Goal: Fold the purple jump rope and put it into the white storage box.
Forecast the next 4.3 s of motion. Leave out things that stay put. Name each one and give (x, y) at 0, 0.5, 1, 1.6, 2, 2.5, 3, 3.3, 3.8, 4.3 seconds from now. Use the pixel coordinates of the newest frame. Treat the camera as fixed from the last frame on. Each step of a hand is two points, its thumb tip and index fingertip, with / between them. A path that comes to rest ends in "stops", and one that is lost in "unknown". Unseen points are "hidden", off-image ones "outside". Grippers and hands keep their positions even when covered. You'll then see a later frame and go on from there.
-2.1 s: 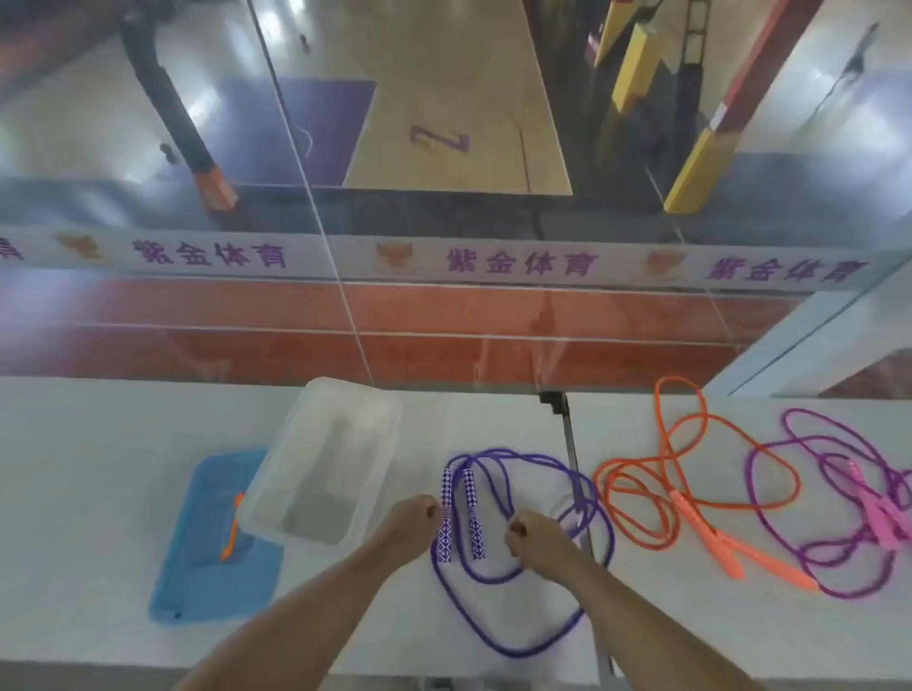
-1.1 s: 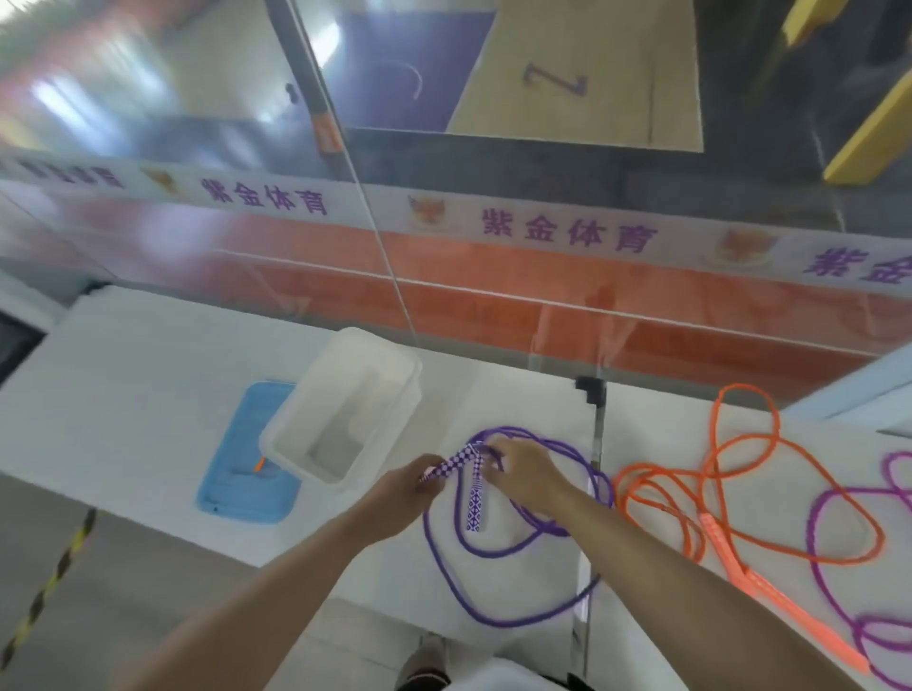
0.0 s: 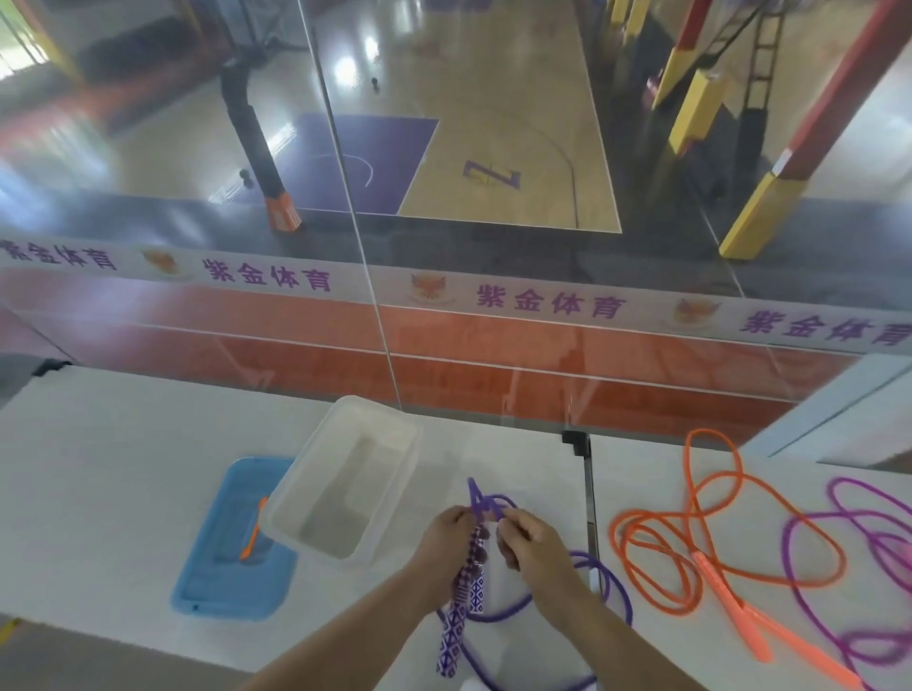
purple jump rope with patterned handles: (482, 570) (489, 571) (499, 573) (494, 575) (510, 565) (519, 561) (514, 538) (505, 544) (494, 530) (504, 537)
left hand: (467, 525)/(489, 529) (494, 523)/(508, 540) (461, 477)/(477, 489) (476, 489)/(490, 500) (474, 492)/(484, 506) (506, 522)/(510, 549) (415, 493)/(427, 501) (484, 516)/(499, 528) (486, 501)/(500, 513) (494, 513)/(502, 532)
right hand: (503, 522)/(487, 531) (497, 541)/(498, 554) (536, 547)/(529, 557) (515, 548)/(516, 567) (534, 538)/(532, 549) (528, 515)/(546, 536) (588, 512)/(573, 524) (521, 524)/(505, 527) (514, 526)/(517, 552) (526, 521)/(528, 532)

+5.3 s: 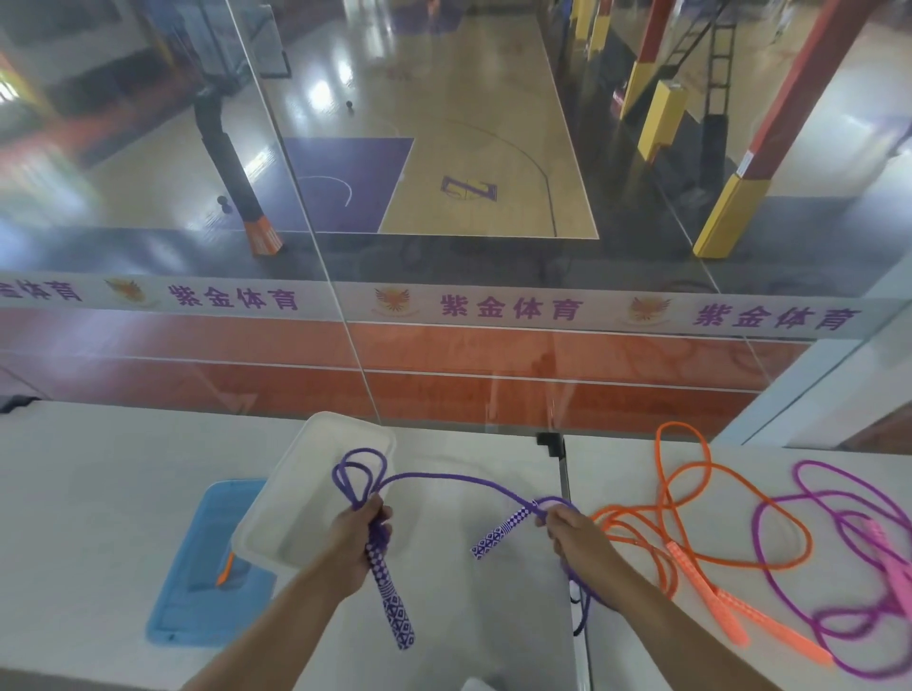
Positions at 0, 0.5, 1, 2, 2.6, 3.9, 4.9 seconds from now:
purple jump rope with patterned handles: (463, 492) (473, 540) (462, 533) (473, 540) (449, 500) (456, 462) (461, 544)
left hand: (379, 499)/(385, 510) (468, 516)/(483, 529) (432, 499)/(439, 508) (484, 556)/(479, 572) (385, 490)/(384, 514) (367, 450)/(371, 458) (407, 534)/(407, 548)
right hand: (551, 519)/(533, 530) (478, 533)/(476, 557) (483, 539)/(487, 556) (481, 541)/(489, 548) (533, 533)/(537, 529) (578, 494)/(590, 515) (509, 590)/(511, 598)

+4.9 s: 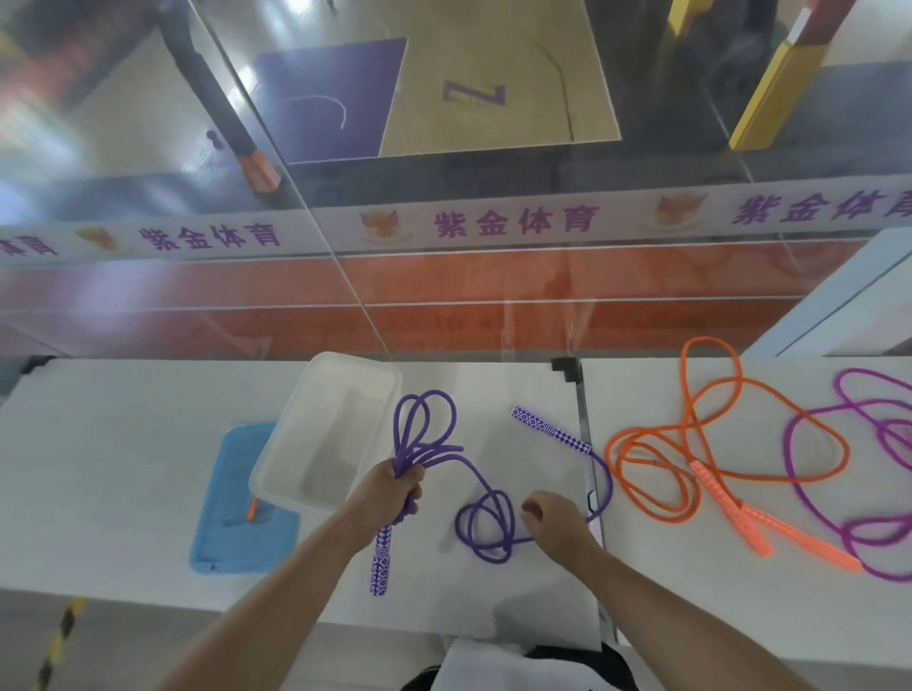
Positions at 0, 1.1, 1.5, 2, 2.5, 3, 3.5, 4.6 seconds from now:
purple jump rope with patterned handles: (473, 477) (452, 505) (433, 449) (427, 409) (446, 424) (497, 461) (531, 455) (502, 449)
left hand: (418, 470)/(418, 484) (390, 509)/(390, 531) (348, 445)/(352, 464) (288, 401)/(293, 409) (350, 419)/(354, 432) (457, 461)/(463, 480) (516, 452)/(532, 422) (488, 414)/(493, 423)
right hand: (526, 515)/(529, 522) (503, 534)/(506, 539) (567, 458)/(565, 452) (604, 426)/(625, 419) (615, 439)/(608, 456) (612, 461)/(600, 469) (606, 466)/(586, 464) (544, 461)/(549, 464)

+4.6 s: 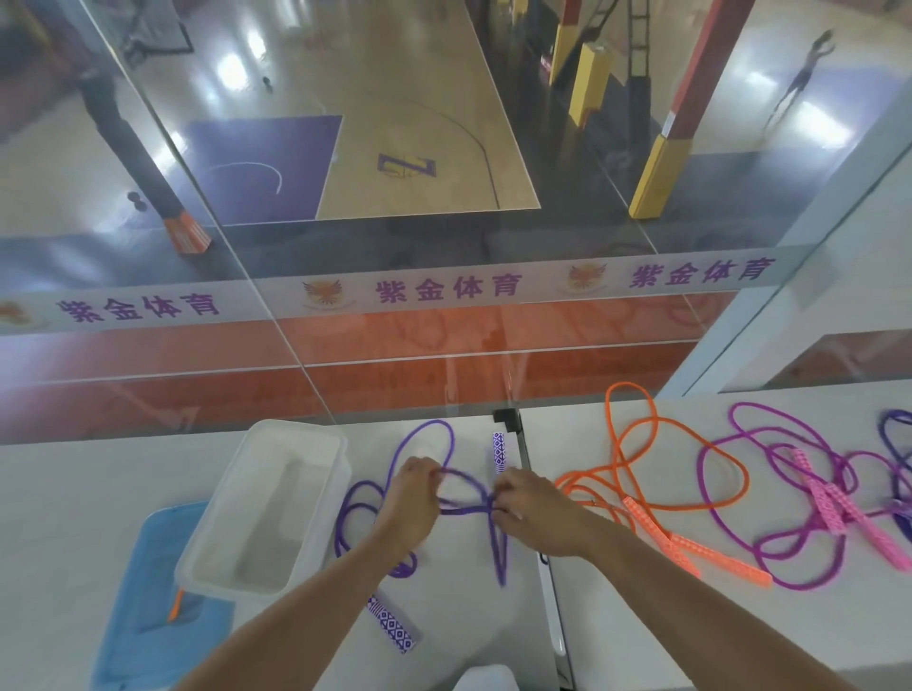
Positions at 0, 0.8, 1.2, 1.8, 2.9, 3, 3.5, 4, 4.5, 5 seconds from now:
purple jump rope with patterned handles: (449, 506) (444, 520) (451, 537) (438, 540) (405, 511) (419, 510) (415, 524) (429, 524) (445, 534) (438, 511)
left hand: (433, 472)/(439, 480) (440, 469)/(450, 475) (366, 561)/(371, 567) (367, 582)/(354, 581) (253, 455)/(248, 454) (251, 436)/(247, 452) (376, 457)/(399, 466) (329, 460)/(332, 457) (430, 492)/(432, 509) (315, 480)/(320, 484)
right hand: (489, 514)/(495, 516) (448, 507)/(451, 466) (546, 533)/(544, 533) (527, 564)/(516, 553) (420, 443)/(427, 463) (446, 434)/(450, 461) (384, 481)/(378, 504) (416, 494)/(416, 514) (421, 480)/(422, 492) (494, 461)/(495, 476)

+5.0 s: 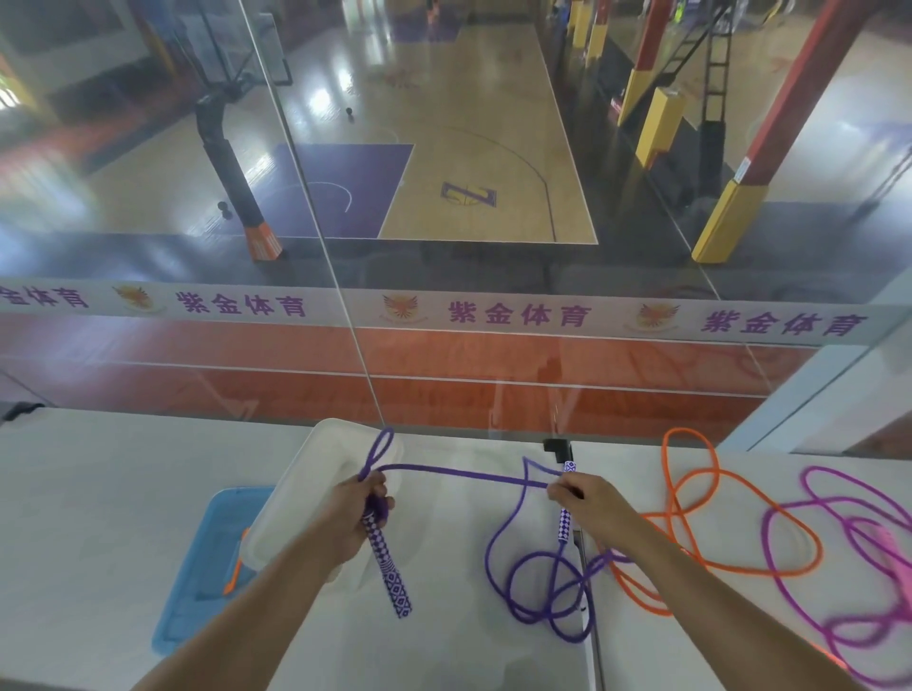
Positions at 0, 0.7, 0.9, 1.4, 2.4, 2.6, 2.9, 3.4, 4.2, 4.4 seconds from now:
purple jump rope with patterned handles: (492, 527) (487, 549) (480, 541) (478, 512) (464, 536) (473, 537) (478, 531) (473, 491) (462, 516) (471, 538)
left hand: (378, 480)/(384, 484) (461, 503)/(475, 518) (443, 494)/(457, 506) (356, 444)/(368, 453) (427, 461)/(425, 481) (466, 481)/(467, 516) (472, 521)/(468, 538) (393, 473)/(399, 481) (422, 471)/(433, 475) (432, 480)/(436, 490)
right hand: (551, 486)/(550, 502) (474, 517)/(465, 533) (470, 522)/(471, 537) (523, 540)/(535, 558) (477, 532)/(475, 540) (470, 499)/(471, 514) (477, 510)/(493, 522) (543, 500)/(526, 507) (495, 533)/(487, 546) (500, 530)/(498, 537)

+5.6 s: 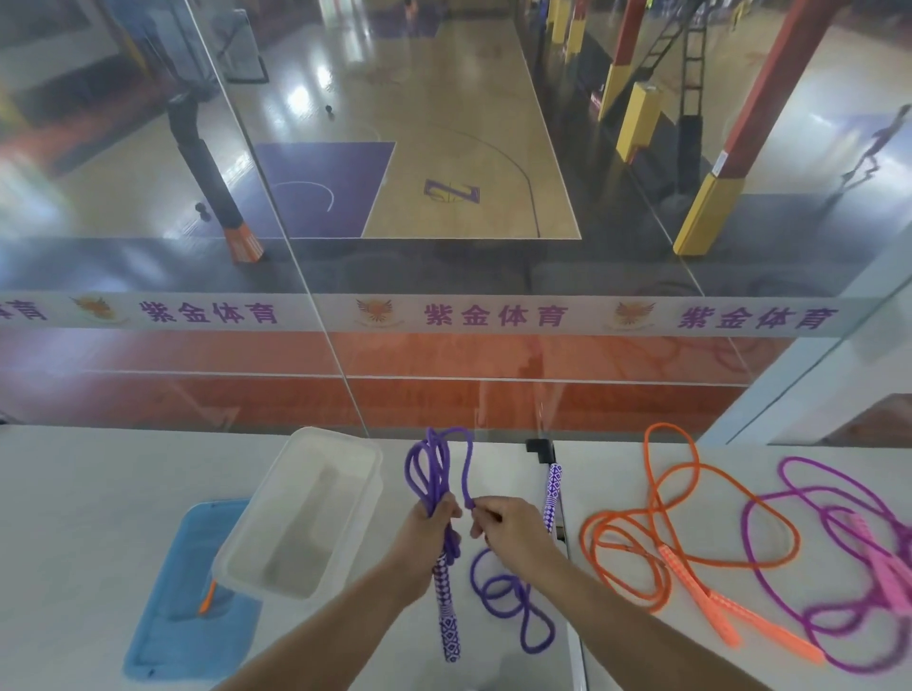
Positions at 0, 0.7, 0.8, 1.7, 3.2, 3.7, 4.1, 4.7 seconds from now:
purple jump rope with patterned handles: (456, 539) (412, 493) (404, 492) (421, 509) (418, 506) (507, 551) (442, 489) (470, 457)
left hand: (448, 497)/(459, 515) (348, 447)/(354, 457) (337, 439)/(343, 449) (416, 463)/(423, 469) (402, 514)/(394, 524) (491, 587)/(483, 566) (430, 491)/(421, 494) (461, 473)/(462, 471)
right hand: (478, 510)/(463, 517) (517, 542)/(524, 558) (526, 552)/(533, 563) (430, 528)/(427, 545) (498, 505)/(501, 510) (494, 496)/(491, 500) (466, 546)/(478, 544) (506, 474)/(496, 490)

